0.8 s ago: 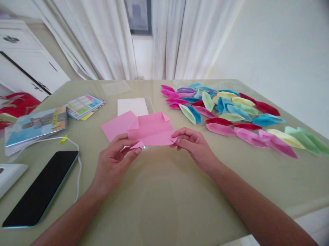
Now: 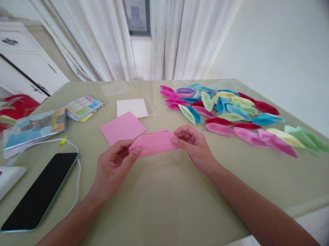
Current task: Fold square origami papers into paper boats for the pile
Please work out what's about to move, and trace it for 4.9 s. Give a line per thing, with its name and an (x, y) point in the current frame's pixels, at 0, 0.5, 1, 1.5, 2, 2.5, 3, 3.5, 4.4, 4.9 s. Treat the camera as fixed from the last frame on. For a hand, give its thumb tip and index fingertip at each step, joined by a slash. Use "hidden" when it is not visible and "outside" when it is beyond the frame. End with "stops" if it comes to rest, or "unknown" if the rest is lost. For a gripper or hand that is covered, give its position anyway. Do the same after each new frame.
partly folded pink origami paper: (153, 143) (155, 149) (159, 155) (162, 158) (162, 163) (166, 161) (166, 153) (166, 152) (164, 153) (167, 152)
left hand: (142, 149)/(137, 141) (144, 151)/(143, 149) (151, 157)/(151, 159) (155, 167)/(154, 171) (156, 163)/(156, 171) (152, 166)/(158, 166) (151, 163)/(157, 160) (150, 166)/(157, 161) (151, 167)/(157, 167) (150, 172)/(158, 169)
right hand: (172, 141)/(176, 134) (171, 141)/(171, 137) (171, 141)/(168, 140) (171, 140)/(170, 141) (170, 143)/(168, 146) (171, 143)/(169, 144) (157, 176)/(159, 174) (160, 172)/(159, 173) (163, 165)/(164, 166) (163, 173)/(164, 176)

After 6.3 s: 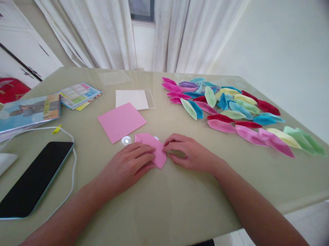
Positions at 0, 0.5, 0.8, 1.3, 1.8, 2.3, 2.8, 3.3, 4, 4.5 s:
left hand: (155, 165)/(158, 159) (154, 161)/(155, 160) (154, 165)/(154, 161) (155, 161)/(154, 161) (150, 162)/(155, 164) (151, 158)/(154, 158) (151, 161)/(154, 161) (149, 161)/(153, 162) (149, 169)/(151, 169) (149, 170)/(150, 170)
right hand: (170, 156)/(163, 154) (165, 162)/(161, 158) (161, 162)/(159, 161) (160, 163)/(160, 161) (162, 164)/(161, 163) (160, 162)/(160, 161) (164, 167)/(160, 166) (163, 168)/(162, 168) stops

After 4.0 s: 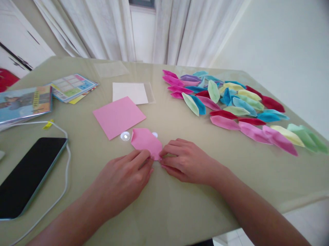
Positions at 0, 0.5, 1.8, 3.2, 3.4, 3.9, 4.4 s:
partly folded pink origami paper: (147, 143) (147, 143) (151, 141) (157, 137) (160, 141) (158, 140) (154, 133)
left hand: (148, 167)/(151, 167) (148, 168)/(149, 168) (140, 141)/(142, 131) (152, 152)/(149, 137) (154, 156)/(155, 146) (152, 158)/(150, 149) (145, 144)/(145, 140)
right hand: (162, 165)/(165, 166) (161, 166)/(163, 164) (166, 145)/(169, 145) (172, 130)/(174, 123) (166, 142)/(168, 120) (173, 136)/(178, 136) (171, 134)/(172, 126)

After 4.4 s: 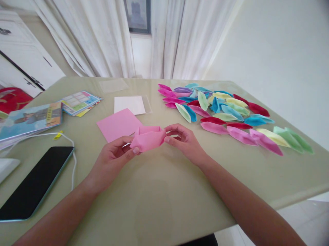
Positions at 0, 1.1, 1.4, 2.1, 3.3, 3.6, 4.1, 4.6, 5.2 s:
partly folded pink origami paper: (149, 139) (151, 137) (151, 134) (154, 148) (155, 151) (151, 147) (147, 147) (156, 150) (159, 152)
left hand: (141, 148)/(141, 145) (140, 148)/(135, 145) (133, 142)/(131, 141) (146, 161)/(145, 144) (145, 159)/(145, 147) (145, 158)/(143, 143) (140, 154)/(138, 138) (146, 161)/(151, 151) (147, 164)/(149, 152)
right hand: (164, 139)/(165, 133) (168, 140)/(168, 140) (172, 135)/(171, 137) (160, 154)/(162, 153) (153, 169)/(152, 165) (154, 164)/(151, 158) (155, 162)/(153, 161) (155, 166)/(152, 162) (153, 176)/(150, 161)

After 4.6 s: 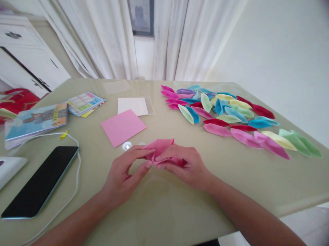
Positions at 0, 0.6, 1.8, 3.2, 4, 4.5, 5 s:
partly folded pink origami paper: (159, 151) (162, 153) (157, 155) (163, 163) (169, 173) (167, 172) (154, 144)
left hand: (149, 162)/(155, 152) (150, 164)/(152, 153) (146, 162)/(144, 153) (152, 161)/(152, 152) (157, 167)/(157, 162) (154, 160)/(154, 164) (136, 142)/(135, 136)
right hand: (158, 167)/(155, 163) (156, 177)/(153, 162) (162, 160)/(161, 158) (162, 156)/(160, 155) (162, 153)/(159, 154) (163, 150)/(160, 154) (164, 152)/(163, 139)

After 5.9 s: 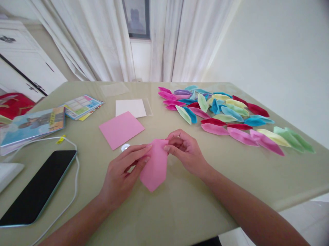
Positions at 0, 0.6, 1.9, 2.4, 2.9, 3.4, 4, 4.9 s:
partly folded pink origami paper: (155, 165) (156, 166) (163, 165) (164, 165) (160, 174) (157, 168) (156, 170) (165, 166)
left hand: (146, 159)/(150, 146) (150, 160)/(150, 148) (153, 165)/(156, 158) (149, 161)/(158, 156) (148, 157)/(147, 152) (148, 156)/(147, 153) (150, 159)/(147, 158) (150, 161)/(154, 154)
right hand: (164, 148)/(167, 142) (164, 145)/(167, 141) (159, 163)/(155, 147) (158, 168)/(153, 149) (155, 177)/(150, 156) (155, 178)/(150, 150) (157, 163)/(153, 155) (162, 151)/(159, 149)

